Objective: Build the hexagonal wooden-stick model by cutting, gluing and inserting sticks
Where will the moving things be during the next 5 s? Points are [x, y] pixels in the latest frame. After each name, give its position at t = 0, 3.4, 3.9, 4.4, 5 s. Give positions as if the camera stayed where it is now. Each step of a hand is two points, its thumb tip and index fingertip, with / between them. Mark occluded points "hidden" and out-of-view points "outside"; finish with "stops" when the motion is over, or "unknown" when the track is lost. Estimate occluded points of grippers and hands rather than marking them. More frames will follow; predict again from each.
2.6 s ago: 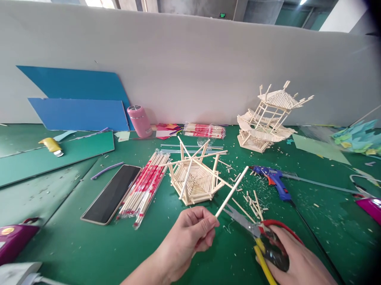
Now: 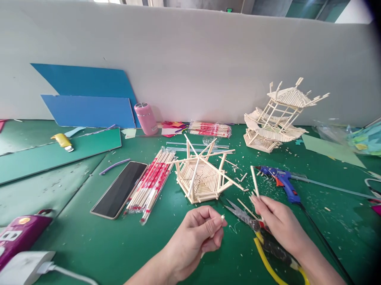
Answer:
scissors with red and yellow handles: [262, 234] hidden [267, 236] [269, 231] [269, 231]
wooden stick: [222, 219] [226, 232] [228, 226] [226, 250] [219, 199]
wooden stick offcut: [256, 187] [268, 207] [268, 207] [268, 207] hidden
left hand: [224, 217]/[224, 227] [233, 234]/[235, 250] [233, 227]/[233, 232] [231, 265]/[235, 230] [222, 200]/[230, 201]

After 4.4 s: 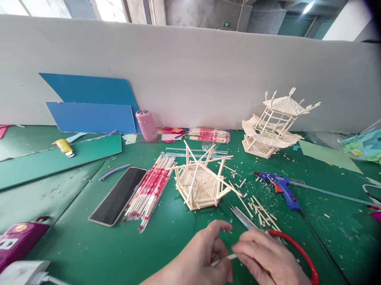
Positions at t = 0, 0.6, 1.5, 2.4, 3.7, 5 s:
wooden stick: [225, 259] [218, 205] [202, 188] [202, 189] [213, 187] [212, 188]
left hand: [231, 274]/[234, 238] [221, 206]/[229, 207] [190, 203]/[186, 186] [199, 193]/[197, 191] [201, 191]/[204, 194] [201, 191]/[204, 194]
right hand: [244, 251]/[236, 251] [242, 211]/[235, 204] [219, 190]/[212, 188] [217, 189]/[209, 186] [231, 194]/[226, 184] [229, 187]/[225, 191]

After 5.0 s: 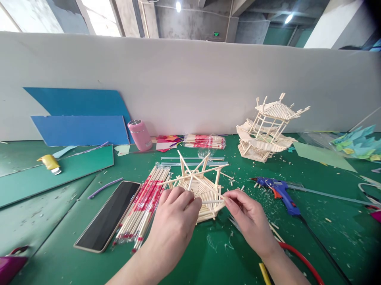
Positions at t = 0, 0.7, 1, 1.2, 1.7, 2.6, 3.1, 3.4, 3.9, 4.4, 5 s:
wooden stick: [210, 202] [210, 202] [209, 202] [210, 202] [209, 203] [205, 204] [203, 204] [200, 204] [198, 204] [198, 204] [205, 203]
left hand: [198, 206]/[201, 210] [197, 206]/[204, 207] [197, 207]/[204, 207] [197, 207]/[204, 208] [197, 208]/[205, 208] [189, 208]/[186, 187] [196, 209]/[195, 205] [197, 210]/[195, 205] [194, 209]/[195, 205] [193, 209]/[195, 206] [195, 209]/[195, 209]
right hand: [227, 200]/[223, 204] [229, 197]/[220, 199] [229, 197]/[220, 198] [229, 196]/[220, 198] [225, 200]/[220, 203] [224, 202]/[218, 199] [224, 201]/[218, 199] [218, 208]/[210, 193] [211, 203]/[204, 205] [210, 203]/[203, 203] [226, 211]/[225, 195]

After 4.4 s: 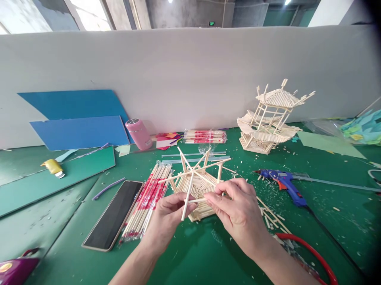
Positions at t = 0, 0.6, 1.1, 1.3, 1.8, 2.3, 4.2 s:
scissors with red and yellow handles: [282, 244] [282, 244] [282, 244] [282, 244] [282, 244] [282, 244] [274, 263]
wooden stick: [200, 200] [207, 199] [205, 199] [204, 200] [214, 200] hidden [230, 233]
left hand: [195, 205]/[197, 203] [196, 205]/[197, 205] [196, 206]/[198, 201] [195, 206]/[196, 200] [204, 219]/[213, 211] [214, 205]/[216, 206] [236, 237]/[240, 235]
right hand: [211, 198]/[205, 199] [229, 206]/[226, 189] [226, 199]/[218, 196] [226, 199]/[217, 196] [226, 200]/[217, 195] [233, 204]/[227, 186] outside/[272, 240]

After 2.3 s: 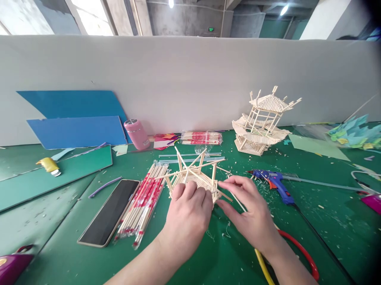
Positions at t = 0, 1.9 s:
scissors with red and yellow handles: [279, 244] [263, 257]
left hand: [206, 200]/[209, 202] [226, 228]/[229, 228]
right hand: [224, 199]/[219, 183] outside/[262, 236]

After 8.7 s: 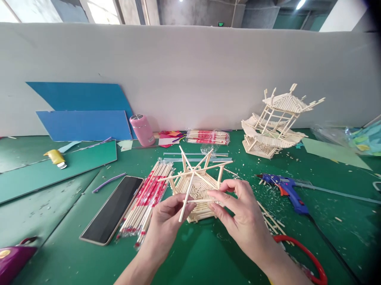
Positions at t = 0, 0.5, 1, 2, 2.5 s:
right hand: [218, 203]/[209, 191] [226, 206]/[223, 195] [228, 206]/[223, 199] [227, 202]/[218, 201] [228, 203]/[219, 200]

